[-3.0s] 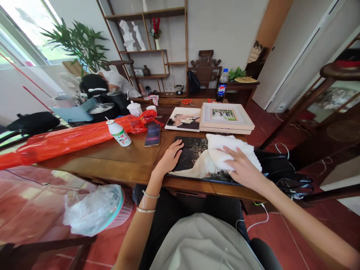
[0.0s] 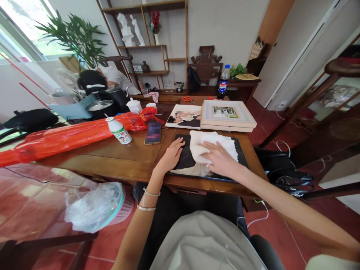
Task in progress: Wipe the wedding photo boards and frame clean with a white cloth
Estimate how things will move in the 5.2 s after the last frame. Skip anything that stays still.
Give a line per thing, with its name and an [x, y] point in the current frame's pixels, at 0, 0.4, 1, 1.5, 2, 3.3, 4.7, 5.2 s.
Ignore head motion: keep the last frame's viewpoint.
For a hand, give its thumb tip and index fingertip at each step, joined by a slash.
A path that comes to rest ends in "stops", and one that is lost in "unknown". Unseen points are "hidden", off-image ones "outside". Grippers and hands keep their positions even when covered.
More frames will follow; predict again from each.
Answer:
white cloth: [211, 148] [212, 149] [207, 153] [208, 155] [195, 140] [223, 142] [227, 144] [230, 172]
right hand: [209, 163]/[199, 158] [202, 163]/[196, 159] [190, 165]/[188, 161] [197, 172]/[192, 166] [180, 136]/[180, 139] [218, 154]/[210, 151] [225, 156]/[219, 156] [231, 199]/[228, 202]

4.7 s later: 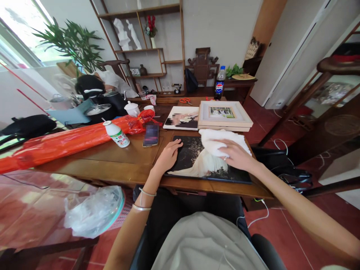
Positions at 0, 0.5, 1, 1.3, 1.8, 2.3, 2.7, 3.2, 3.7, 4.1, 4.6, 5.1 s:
white cloth: [224, 144] [227, 172] [232, 140] [226, 163] [227, 137] [222, 167] [224, 139] [217, 159] [218, 151] [212, 151] [212, 165] [214, 142]
right hand: [223, 156]/[216, 156] [229, 199]/[225, 202] [229, 148]/[228, 147] [232, 186]/[226, 187] [227, 145]/[230, 147] [233, 191]/[225, 195] [223, 146]/[221, 148] [224, 178]/[216, 181] [218, 166]/[209, 165] [215, 166]/[207, 165] [208, 191]/[202, 186] [208, 153]/[199, 149]

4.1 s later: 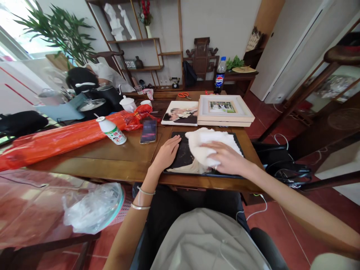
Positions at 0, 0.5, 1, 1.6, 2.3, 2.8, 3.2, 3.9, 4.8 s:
white cloth: [211, 147] [212, 162] [214, 138] [202, 160] [205, 155] [186, 136] [211, 135] [204, 145] [208, 136]
right hand: [215, 163]/[207, 162] [208, 188]/[202, 183] [208, 150]/[199, 145] [183, 178]/[184, 176] [196, 171]/[189, 164] [177, 134]/[170, 131] [204, 133]/[199, 130] [199, 159]/[190, 155] [206, 146]/[196, 144]

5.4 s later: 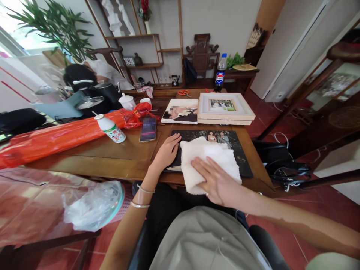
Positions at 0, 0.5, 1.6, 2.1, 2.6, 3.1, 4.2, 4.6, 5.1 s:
white cloth: [209, 164] [214, 133] [216, 148] [216, 138] [221, 160] [220, 131] [227, 132] [222, 171] [230, 132]
right hand: [205, 190]/[196, 186] [205, 144]/[201, 142] [210, 166]/[203, 163] [212, 150]/[207, 149] [216, 183]/[211, 182] [214, 140]/[212, 139] [220, 138]/[217, 136] [225, 202]/[221, 204] [226, 138]/[223, 136]

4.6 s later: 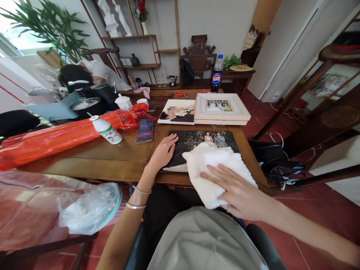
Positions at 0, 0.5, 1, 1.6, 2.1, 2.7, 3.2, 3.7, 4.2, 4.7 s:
white cloth: [218, 171] [226, 132] [233, 171] [232, 139] [225, 155] [212, 162] [223, 132] [206, 149] [219, 151] [214, 139]
right hand: [221, 201]/[217, 203] [223, 138]/[219, 136] [232, 198]/[225, 200] [226, 151]/[221, 149] [220, 170]/[215, 170] [207, 187]/[200, 185] [212, 142]/[210, 140] [208, 167]/[202, 168] [205, 169]/[201, 166] [206, 152]/[201, 150]

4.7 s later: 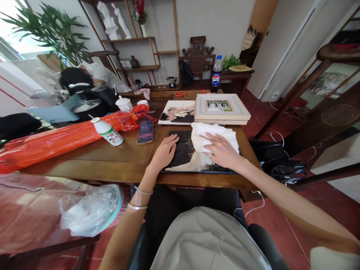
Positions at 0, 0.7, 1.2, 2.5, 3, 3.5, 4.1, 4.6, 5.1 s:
white cloth: [214, 140] [203, 163] [201, 131] [180, 131] [202, 140] [202, 149] [199, 143] [200, 144] [202, 138]
right hand: [206, 152]/[202, 150] [196, 190]/[190, 185] [192, 140]/[189, 139] [170, 128]/[169, 128] [192, 153]/[187, 149] [185, 162]/[184, 158] [193, 157]/[186, 155] [194, 160]/[186, 157] [199, 151]/[191, 149]

